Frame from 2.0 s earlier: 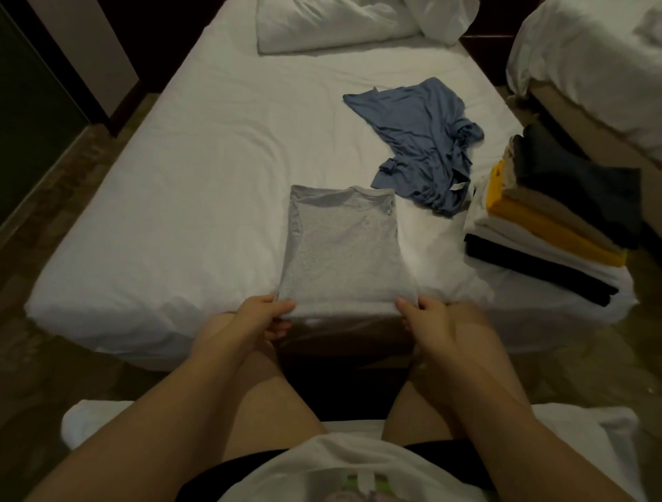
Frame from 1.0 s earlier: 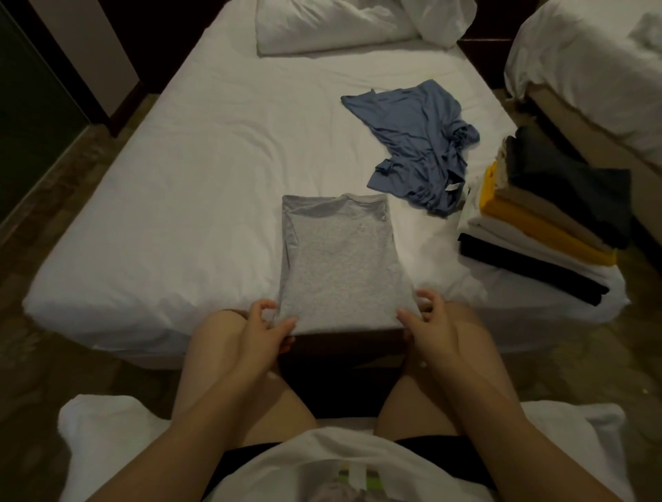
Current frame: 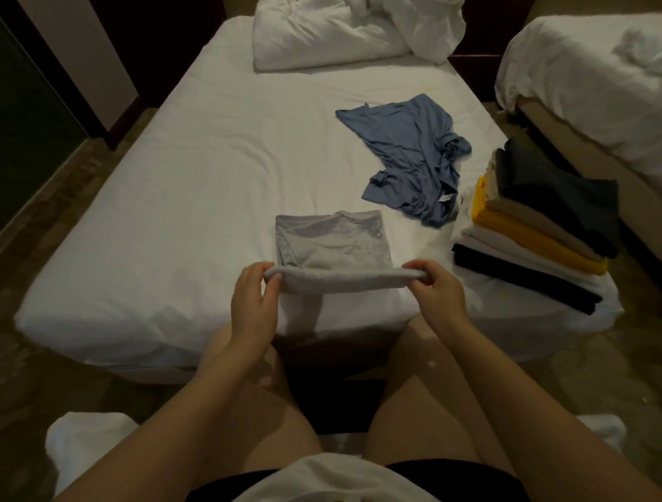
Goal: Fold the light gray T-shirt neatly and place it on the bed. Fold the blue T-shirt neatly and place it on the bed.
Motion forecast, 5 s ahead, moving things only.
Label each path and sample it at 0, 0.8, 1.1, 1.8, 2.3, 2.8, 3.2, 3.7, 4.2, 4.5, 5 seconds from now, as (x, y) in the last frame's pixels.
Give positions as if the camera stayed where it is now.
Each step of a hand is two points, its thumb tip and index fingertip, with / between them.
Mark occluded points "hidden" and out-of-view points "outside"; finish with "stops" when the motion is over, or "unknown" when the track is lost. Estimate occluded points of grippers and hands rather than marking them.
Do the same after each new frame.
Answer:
light gray T-shirt: (336, 259) (330, 254) (329, 253) (514, 125) (526, 199) (530, 197) (570, 197) stops
blue T-shirt: (413, 154) (413, 154) (413, 154) (413, 154) (413, 154) (413, 154) (413, 154) (413, 154) (404, 163) (387, 206) (395, 207)
left hand: (276, 272)/(279, 269) (283, 213)/(282, 222) (288, 226)/(275, 243) (473, 65)/(449, 80) (518, 152)/(484, 157) (520, 142)/(480, 148) (421, 131)/(401, 116) (378, 190)/(363, 174) (347, 228)/(358, 215) (310, 290)/(325, 276) (341, 313)/(356, 300)
right hand: (407, 280)/(401, 269) (369, 213)/(377, 218) (370, 220)/(379, 231) (637, 73)/(617, 97) (602, 191)/(597, 200) (588, 181)/(618, 186) (443, 132)/(452, 104) (412, 199)/(433, 187) (416, 210)/(411, 207) (404, 256)/(419, 256) (429, 231)/(420, 230)

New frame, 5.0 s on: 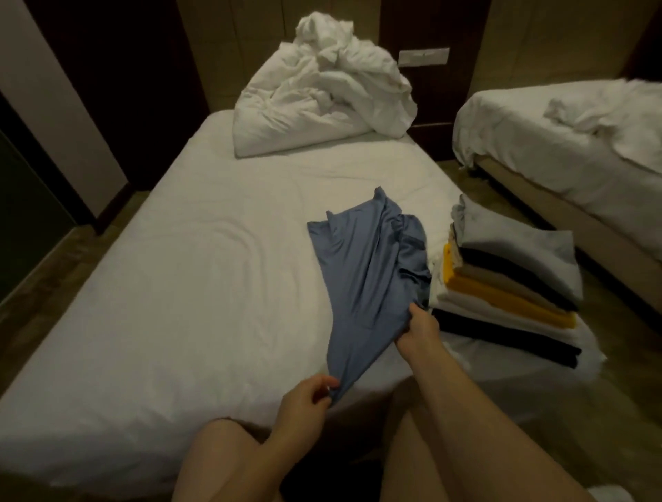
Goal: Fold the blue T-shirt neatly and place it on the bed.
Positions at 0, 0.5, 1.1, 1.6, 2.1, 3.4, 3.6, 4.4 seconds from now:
blue T-shirt: (370, 279) (464, 281) (536, 148) (397, 219) (396, 213) (357, 282) (338, 275) (331, 218)
left hand: (326, 399)/(340, 384) (383, 123)/(395, 73) unknown
right hand: (405, 301)/(397, 299) (446, 45)/(459, 93) unknown

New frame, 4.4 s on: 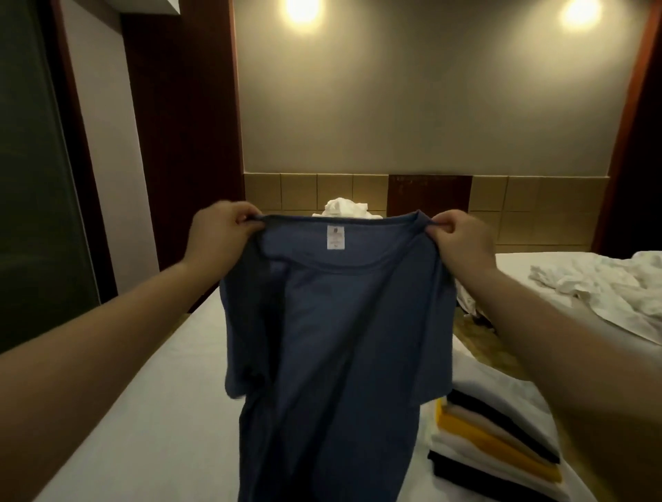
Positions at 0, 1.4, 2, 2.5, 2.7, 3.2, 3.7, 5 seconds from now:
blue T-shirt: (336, 352) (320, 383) (304, 354) (288, 346) (283, 361) (293, 404) (298, 471) (336, 354)
left hand: (258, 212)/(260, 211) (232, 269)/(230, 280) (202, 176)/(210, 187) (192, 168)/(207, 182) (175, 188)/(188, 199) (249, 280)/(260, 288) (299, 339)/(310, 345) (314, 300)/(305, 285)
right hand: (430, 220)/(429, 216) (407, 254)/(402, 269) (416, 248)/(411, 253) (398, 201)/(391, 200) (400, 248)/(386, 254) (344, 283)/(337, 284) (301, 359)/(292, 365) (323, 215)/(323, 225)

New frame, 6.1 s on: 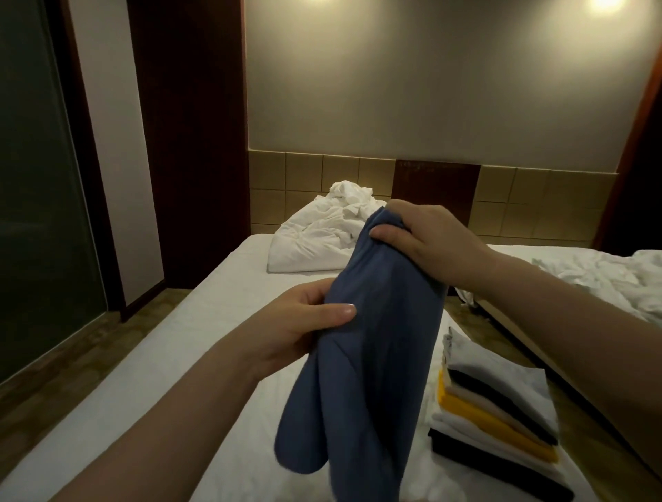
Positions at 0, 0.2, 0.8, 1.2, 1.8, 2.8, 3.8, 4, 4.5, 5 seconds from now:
blue T-shirt: (372, 347) (372, 356) (390, 347) (405, 356) (385, 344) (381, 392) (359, 283) (372, 250) (401, 274) (379, 302)
left hand: (367, 313)/(370, 295) (351, 326)/(355, 327) (377, 383)/(376, 379) (378, 406)/(374, 422) (333, 367)/(334, 360) (358, 375)/(363, 367) (300, 150)/(284, 151) (286, 144)/(274, 144) (308, 188)/(294, 191) (289, 210)/(301, 195)
right hand: (367, 223)/(369, 228) (377, 221)/(383, 227) (389, 215)/(390, 220) (413, 209)/(412, 213) (400, 195)/(398, 203) (391, 263)/(394, 277) (467, 161)/(452, 173) (483, 126)/(473, 119) (465, 117)/(474, 131) (481, 226)/(471, 235)

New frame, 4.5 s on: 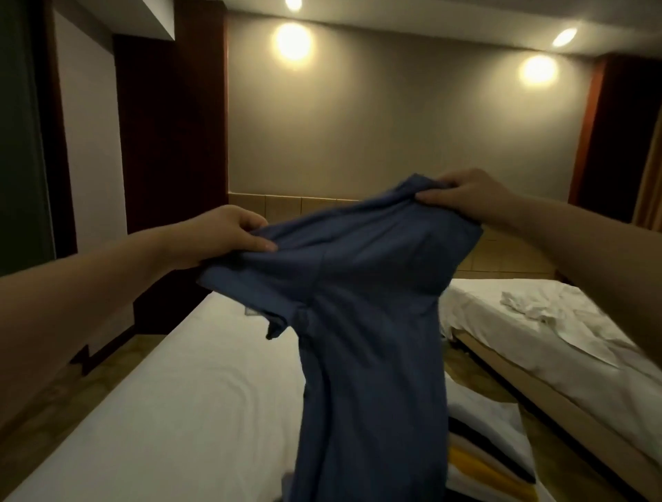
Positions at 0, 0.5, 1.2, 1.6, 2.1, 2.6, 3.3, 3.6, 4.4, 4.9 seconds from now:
blue T-shirt: (370, 321) (349, 350) (329, 344) (327, 240) (328, 438) (329, 494) outside outside outside outside
left hand: (283, 245)/(270, 247) (265, 271)/(277, 251) (277, 268)/(275, 267) (285, 208)/(281, 209) (254, 467)/(254, 465) outside outside outside outside outside
right hand: (416, 184)/(425, 194) (432, 280)/(428, 284) (364, 257)/(369, 258) (360, 206)/(365, 210) (374, 468)/(375, 467) outside outside outside outside outside

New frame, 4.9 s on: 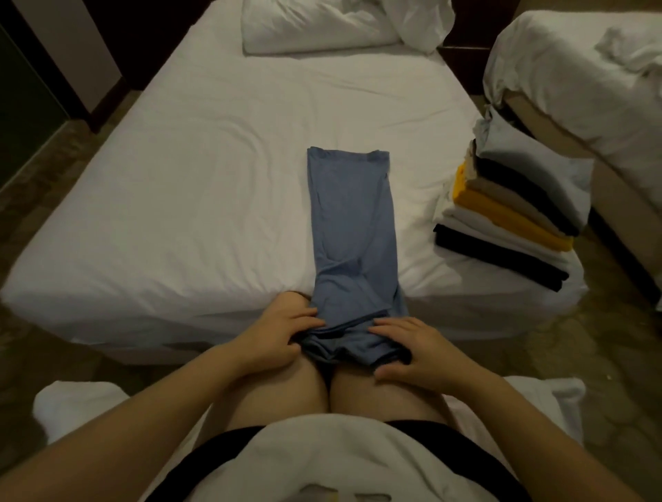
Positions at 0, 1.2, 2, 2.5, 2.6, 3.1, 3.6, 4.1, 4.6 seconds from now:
blue T-shirt: (354, 259) (352, 257) (350, 196) (346, 216) (346, 212) (346, 209) (345, 201) (347, 209) (345, 245)
left hand: (296, 340)/(317, 325) (301, 332)/(299, 328) (321, 167)/(323, 168) (318, 166)/(327, 181) (323, 165)/(331, 173) (326, 166)/(334, 184) (319, 184)/(326, 196) (310, 254)/(303, 223) (302, 295)/(311, 289)
right hand: (368, 375)/(362, 325) (412, 338)/(399, 332) (401, 155)/(408, 137) (374, 166)/(381, 160) (377, 162)/(383, 155) (374, 168)/(391, 166) (364, 207)/(387, 191) (378, 251)/(403, 238) (388, 288)/(399, 285)

